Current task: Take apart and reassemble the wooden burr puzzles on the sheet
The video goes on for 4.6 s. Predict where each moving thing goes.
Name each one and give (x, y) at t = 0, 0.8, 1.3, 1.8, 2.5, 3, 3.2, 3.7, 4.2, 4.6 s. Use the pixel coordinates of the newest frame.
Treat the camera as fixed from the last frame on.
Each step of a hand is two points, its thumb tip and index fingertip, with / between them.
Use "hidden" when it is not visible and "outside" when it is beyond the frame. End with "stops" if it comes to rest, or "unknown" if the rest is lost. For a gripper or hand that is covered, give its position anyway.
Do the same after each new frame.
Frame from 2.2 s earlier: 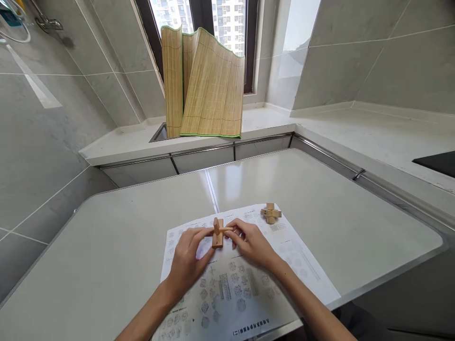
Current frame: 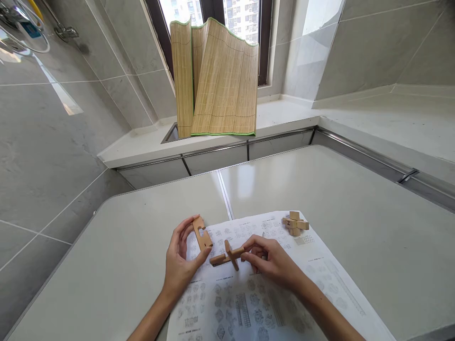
flat brown C-notched piece with logo: (227, 257) (236, 238) (229, 251) (229, 261) (231, 257) (230, 255) (229, 254) (229, 253) (227, 256) (198, 237)
flat brown oval-slotted puzzle piece: (232, 255) (241, 237) (237, 249) (237, 265) (247, 261) (246, 259) (247, 257) (246, 257) (247, 262) (253, 242)
left hand: (209, 244)/(194, 219) (209, 244)/(201, 223) (216, 251)/(219, 247) (220, 254)/(224, 262) (220, 251)/(224, 259) (219, 248)/(224, 256) (218, 248)/(223, 255) (217, 248)/(222, 254) (217, 250)/(221, 257) (187, 228)/(191, 242)
right hand: (239, 254)/(240, 257) (250, 237)/(254, 241) (248, 248)/(251, 250) (247, 279)/(232, 251) (245, 263)/(243, 256) (247, 260)/(241, 255) (248, 256)/(241, 252) (248, 256)/(241, 251) (248, 262)/(238, 259) (256, 240)/(246, 236)

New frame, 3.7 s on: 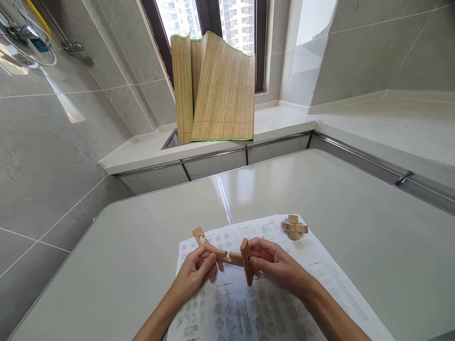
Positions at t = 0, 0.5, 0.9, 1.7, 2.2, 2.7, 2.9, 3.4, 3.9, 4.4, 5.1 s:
flat brown C-notched piece with logo: (229, 258) (227, 263) (198, 243) (191, 253) (195, 251) (193, 245) stops
flat brown oval-slotted puzzle piece: (247, 261) (247, 267) (254, 247) (243, 242) (241, 246) (234, 257) (230, 256) (217, 243) (206, 237) stops
pale C-shaped wooden block: (294, 226) (294, 226) (294, 226) (294, 226) (294, 226) (294, 226) (294, 226) (294, 226) (294, 226) (294, 222) (270, 224)
pale narrow-waisted wooden block: (295, 227) (295, 227) (295, 227) (295, 227) (295, 227) (295, 227) (295, 227) (295, 227) (295, 227) (300, 225) (274, 244)
pale notched wooden block: (293, 225) (293, 225) (293, 225) (293, 225) (293, 225) (293, 225) (293, 225) (293, 225) (293, 225) (294, 221) (270, 241)
left hand: (217, 253)/(223, 259) (218, 255)/(221, 262) (187, 233)/(192, 248) (183, 234)/(186, 243) (188, 233)/(185, 230) (223, 268)/(236, 256) (211, 254)/(228, 247) (217, 256)/(224, 239) (210, 247)/(211, 235) (210, 247)/(208, 233) (213, 254)/(219, 243)
right hand: (248, 261)/(241, 256) (248, 267)/(238, 264) (256, 244)/(247, 240) (248, 244)/(243, 249) (245, 252)/(238, 251) (239, 261)/(234, 253) (241, 267)/(232, 255) (244, 267)/(234, 257) (249, 245)/(242, 241) (266, 224)/(280, 212) (264, 222)/(262, 231)

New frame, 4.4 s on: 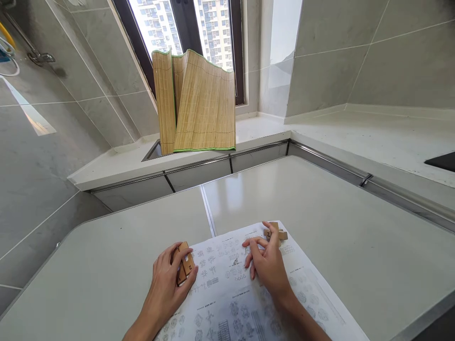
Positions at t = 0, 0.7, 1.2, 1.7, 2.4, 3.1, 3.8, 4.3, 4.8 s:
pale C-shaped wooden block: (275, 232) (250, 237) (231, 282) (214, 288) (209, 285) (212, 288) (209, 289) (209, 294) (212, 286)
pale narrow-waisted wooden block: (281, 235) (254, 259) (227, 282) (214, 286) (208, 282) (213, 287) (209, 287) (211, 294) (214, 285)
pale notched wooden block: (274, 231) (250, 256) (226, 281) (212, 283) (203, 284) (210, 282) (203, 287) (202, 295) (207, 287)
left hand: (193, 267)/(191, 251) (195, 276)/(201, 263) (226, 316)/(215, 261) (219, 306)/(207, 268) (209, 305)/(203, 266) (207, 313)/(210, 265) (220, 313)/(203, 267) (219, 318)/(203, 270) (221, 304)/(203, 262)
right hand: (248, 237)/(262, 223) (244, 235)/(245, 244) (249, 255)/(244, 285) (226, 268)/(217, 272) (218, 293)/(212, 292) (218, 278)/(222, 270) (211, 303)/(215, 290) (222, 284)/(230, 310) (221, 272)/(222, 293)

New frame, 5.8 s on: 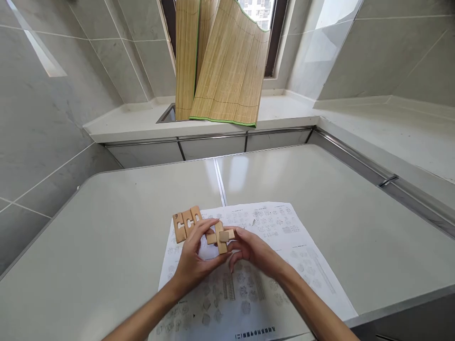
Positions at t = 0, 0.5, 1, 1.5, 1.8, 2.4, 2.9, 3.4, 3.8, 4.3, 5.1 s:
pale C-shaped wooden block: (221, 238) (225, 245) (226, 246) (226, 229) (223, 226) (218, 222) (218, 221) (217, 219) (216, 220) (221, 217) (219, 214)
pale narrow-waisted wooden block: (216, 238) (221, 245) (220, 246) (237, 223) (239, 222) (236, 224) (236, 224) (234, 226) (234, 226) (233, 227) hidden
pale notched wooden block: (225, 236) (230, 244) (231, 244) (247, 223) (250, 223) (245, 225) (245, 226) (243, 226) (243, 228) (242, 229) (234, 240)
left hand: (227, 250)/(220, 221) (231, 258)/(226, 229) (233, 259)/(226, 229) (224, 245)/(214, 217) (219, 236)/(221, 216) (216, 233)/(217, 219) (215, 232)/(216, 217) (214, 232)/(218, 215) (213, 231)/(217, 216) (219, 238)/(225, 220) (224, 249)/(229, 237)
right hand: (235, 227)/(218, 234) (230, 237)/(221, 235) (228, 239)/(224, 238) (239, 223)/(240, 224) (241, 222)/(244, 224) (234, 229)/(239, 226) (233, 230)/(238, 226) (232, 231)/(237, 227) (232, 233)/(237, 227) (231, 235)/(235, 228) (225, 249)/(229, 235)

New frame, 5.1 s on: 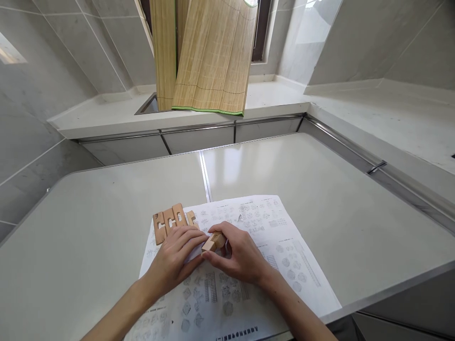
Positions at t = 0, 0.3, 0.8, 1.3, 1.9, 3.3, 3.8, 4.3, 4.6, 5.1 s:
pale narrow-waisted wooden block: hidden hidden (205, 242) (208, 240) (203, 233) (202, 233) (201, 229) (193, 231) stops
pale notched wooden block: (214, 242) (214, 241) (216, 240) (225, 226) (221, 228) (212, 233) (209, 228) (201, 229) stops
left hand: (205, 253)/(209, 240) (204, 252)/(209, 243) (202, 246)/(204, 239) (203, 245)/(199, 242) (199, 240)/(192, 244) (203, 243)/(202, 231) (200, 239)/(201, 232) (200, 244)/(202, 226) (203, 259)/(203, 262) (206, 272)/(196, 289)
right hand: (203, 254)/(208, 238) (204, 253)/(206, 230) (211, 258)/(209, 227) (220, 242)/(222, 216) (217, 239)/(220, 214) (215, 247)/(206, 219) (219, 238)/(210, 229) (218, 243)/(200, 239) (227, 235)/(213, 241) (228, 241)/(221, 252)

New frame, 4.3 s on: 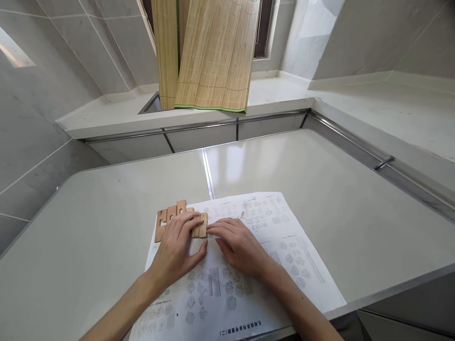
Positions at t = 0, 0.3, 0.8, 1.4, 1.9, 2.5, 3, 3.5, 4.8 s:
left hand: (203, 238)/(204, 221) (206, 253)/(205, 256) (209, 266)/(199, 282) (212, 264)/(201, 278) stops
right hand: (220, 238)/(203, 234) (229, 231)/(215, 236) (230, 236)/(224, 246) stops

